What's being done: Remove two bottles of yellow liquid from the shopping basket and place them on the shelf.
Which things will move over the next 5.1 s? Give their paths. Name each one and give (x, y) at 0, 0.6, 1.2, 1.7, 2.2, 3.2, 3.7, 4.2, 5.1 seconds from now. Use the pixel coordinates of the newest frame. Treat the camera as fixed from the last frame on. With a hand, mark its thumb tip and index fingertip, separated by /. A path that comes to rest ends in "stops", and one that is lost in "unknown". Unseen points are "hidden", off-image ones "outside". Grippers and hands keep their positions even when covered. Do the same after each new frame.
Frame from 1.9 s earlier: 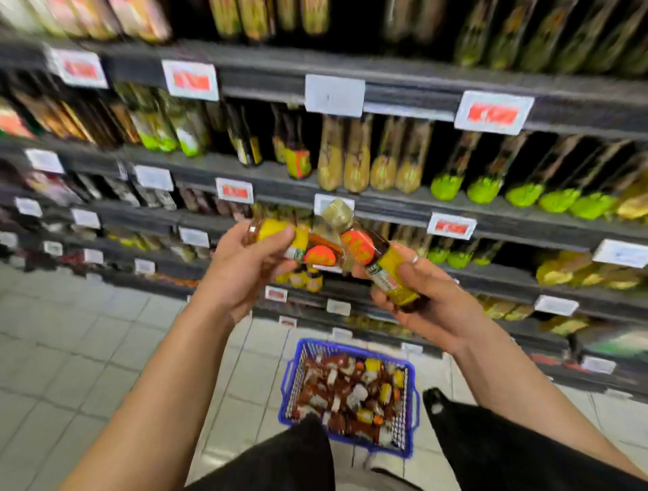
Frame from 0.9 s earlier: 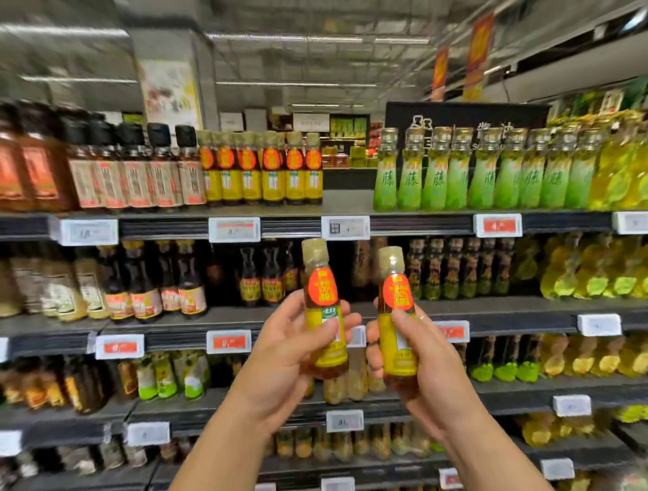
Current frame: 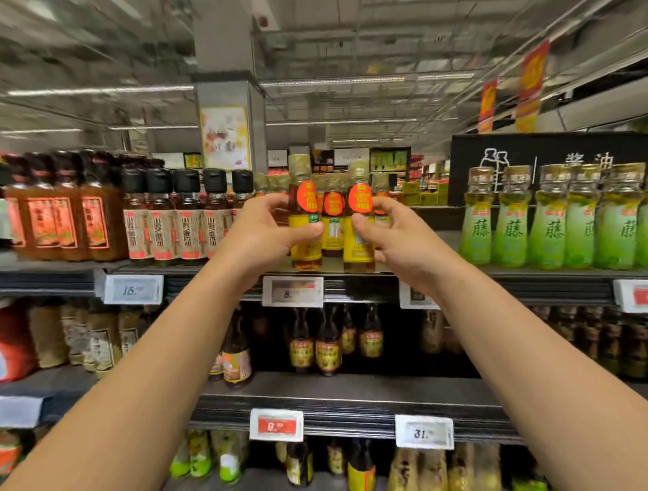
yellow-label oil bottle: (358, 218) (336, 219) stops
yellow-label oil bottle: hidden hidden hidden hidden outside hidden hidden outside (382, 326)
yellow-label oil bottle: hidden hidden hidden hidden outside outside outside outside (551, 344)
left hand: (326, 227)/(314, 212) (324, 236)/(297, 216) (307, 300)/(303, 286) outside outside outside outside outside (399, 344)/(370, 315)
right hand: (351, 219)/(351, 207) (340, 220)/(342, 194) (408, 294)/(403, 268) outside outside outside outside outside (558, 365)/(504, 341)

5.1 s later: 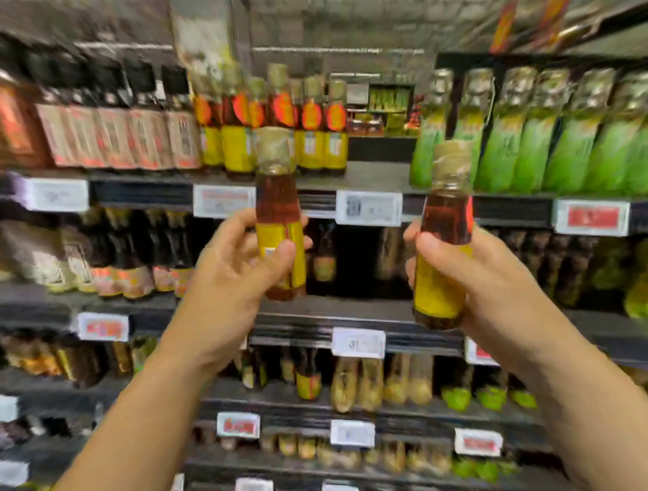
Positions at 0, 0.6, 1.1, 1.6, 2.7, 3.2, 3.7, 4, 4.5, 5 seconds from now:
yellow-label oil bottle: (278, 216) (177, 118) (207, 123) (199, 117) stops
yellow-label oil bottle: (444, 236) (338, 120) (330, 129) (325, 126) stops
yellow-label oil bottle: outside outside outside outside outside outside outside outside outside (263, 477)
left hand: (299, 236)/(286, 216) (195, 132)/(194, 130) (223, 145)/(214, 125) (218, 208)/(214, 188) outside outside outside outside outside outside/(290, 457)
right hand: (431, 244)/(406, 238) (316, 116)/(322, 112) (313, 130)/(319, 122) (360, 184)/(365, 172) outside outside outside outside outside outside/(323, 490)

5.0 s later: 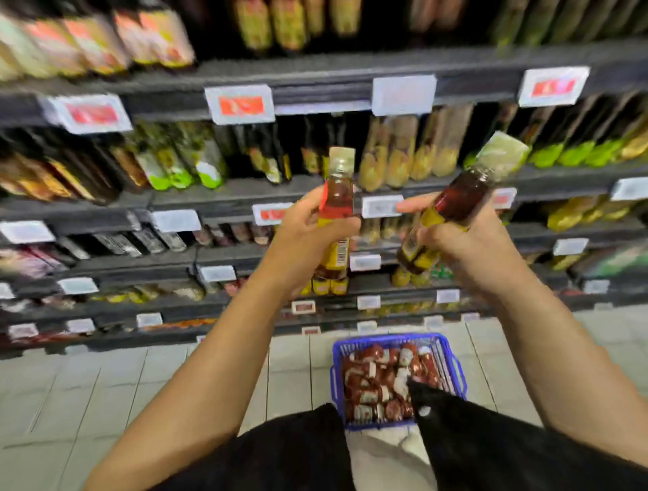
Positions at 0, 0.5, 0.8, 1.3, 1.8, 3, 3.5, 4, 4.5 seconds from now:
yellow-label oil bottle: (459, 202) outside outside outside outside stops
yellow-label oil bottle: (335, 215) outside outside outside outside outside stops
left hand: (360, 223)/(360, 194) outside outside outside outside outside outside outside outside
right hand: (417, 233)/(400, 208) outside outside outside outside outside outside outside outside

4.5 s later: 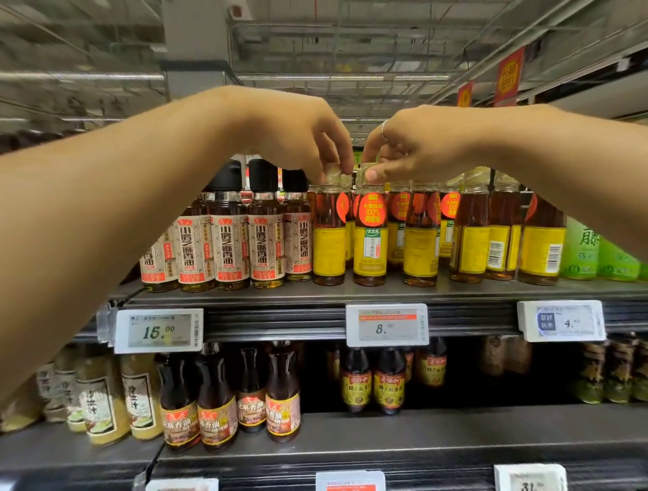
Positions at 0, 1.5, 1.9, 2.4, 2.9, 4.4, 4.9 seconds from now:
yellow-label oil bottle: (371, 227) (357, 226) (378, 230) stops
yellow-label oil bottle: (421, 229) (421, 229) (421, 229) (425, 229) (402, 227) (392, 227) (392, 226)
yellow-label oil bottle: (471, 227) (471, 227) (471, 227) (474, 225) (460, 226) (448, 225) (449, 227)
left hand: (320, 183)/(352, 174) (326, 196)/(349, 166) (420, 148)/(413, 124) (463, 191)/(431, 159) (430, 193)/(419, 161) (423, 194)/(423, 168) (439, 184)/(458, 172)
right hand: (364, 173)/(365, 162) (355, 202)/(344, 157) (433, 150)/(431, 121) (441, 199)/(444, 166) (434, 202)/(429, 168) (428, 242)/(448, 187) (433, 265)/(443, 216)

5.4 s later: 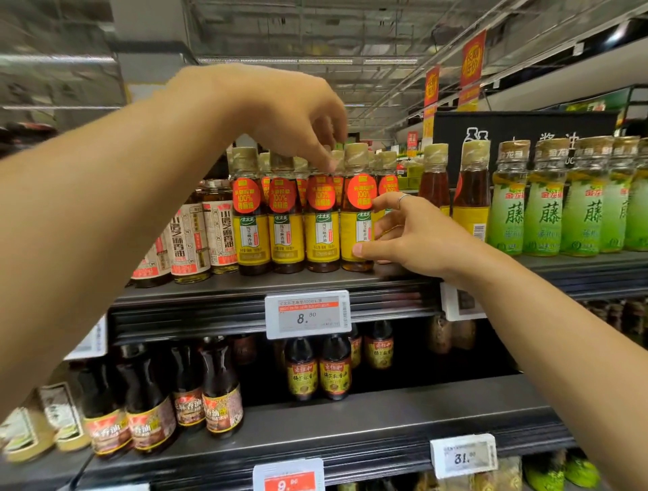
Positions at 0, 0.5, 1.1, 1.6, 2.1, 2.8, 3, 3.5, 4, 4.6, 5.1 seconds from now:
yellow-label oil bottle: (434, 188) (434, 188) (434, 188) (434, 188) (450, 204) (425, 212) (424, 211) (415, 210) (392, 209) (388, 209) (385, 205)
yellow-label oil bottle: (472, 197) (472, 197) (472, 197) (472, 197) (492, 204) (487, 209) (479, 208) (476, 207) (455, 207) (441, 209) (429, 209)
left hand: (340, 169)/(350, 145) (325, 175)/(336, 151) (380, 149)/(379, 106) (482, 151)/(430, 119) (457, 192)/(427, 158) (448, 156)/(412, 148) (436, 165)/(427, 140) (432, 161)/(429, 147) (400, 161)/(404, 146) (401, 162)/(404, 144) (296, 166)/(267, 130)
right hand: (347, 248)/(366, 205) (338, 247)/(360, 199) (403, 250)/(417, 228) (457, 230)/(496, 204) (448, 235)/(479, 207) (427, 235)/(459, 212) (434, 237)/(455, 209) (427, 240)/(430, 207) (415, 241)/(419, 220) (402, 241)/(416, 210) (392, 227)/(416, 191)

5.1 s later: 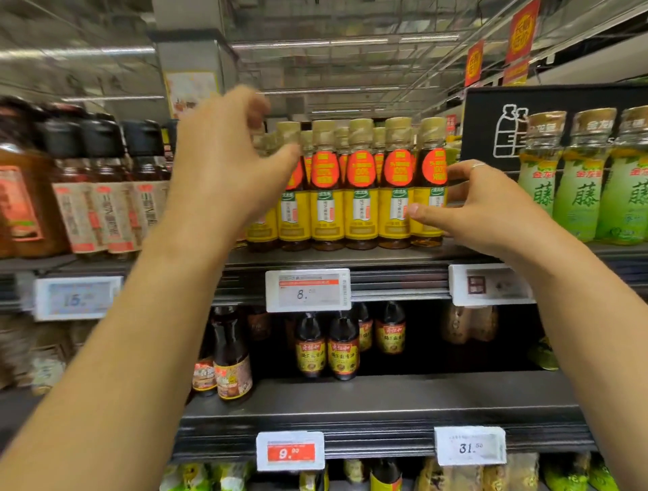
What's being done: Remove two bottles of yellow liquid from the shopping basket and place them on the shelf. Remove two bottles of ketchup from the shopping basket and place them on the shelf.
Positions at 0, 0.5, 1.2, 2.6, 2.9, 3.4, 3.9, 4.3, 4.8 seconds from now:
yellow-label oil bottle: (261, 223) (255, 188) (261, 187) hidden hidden hidden hidden hidden hidden
yellow-label oil bottle: (430, 183) (424, 183) (444, 183) hidden hidden hidden hidden hidden hidden
left hand: (299, 141)/(271, 104) (286, 222)/(247, 192) (272, 226)/(261, 209) outside outside outside outside outside unknown
right hand: (401, 207)/(432, 170) (382, 213)/(433, 175) (415, 227)/(444, 192) outside outside unknown

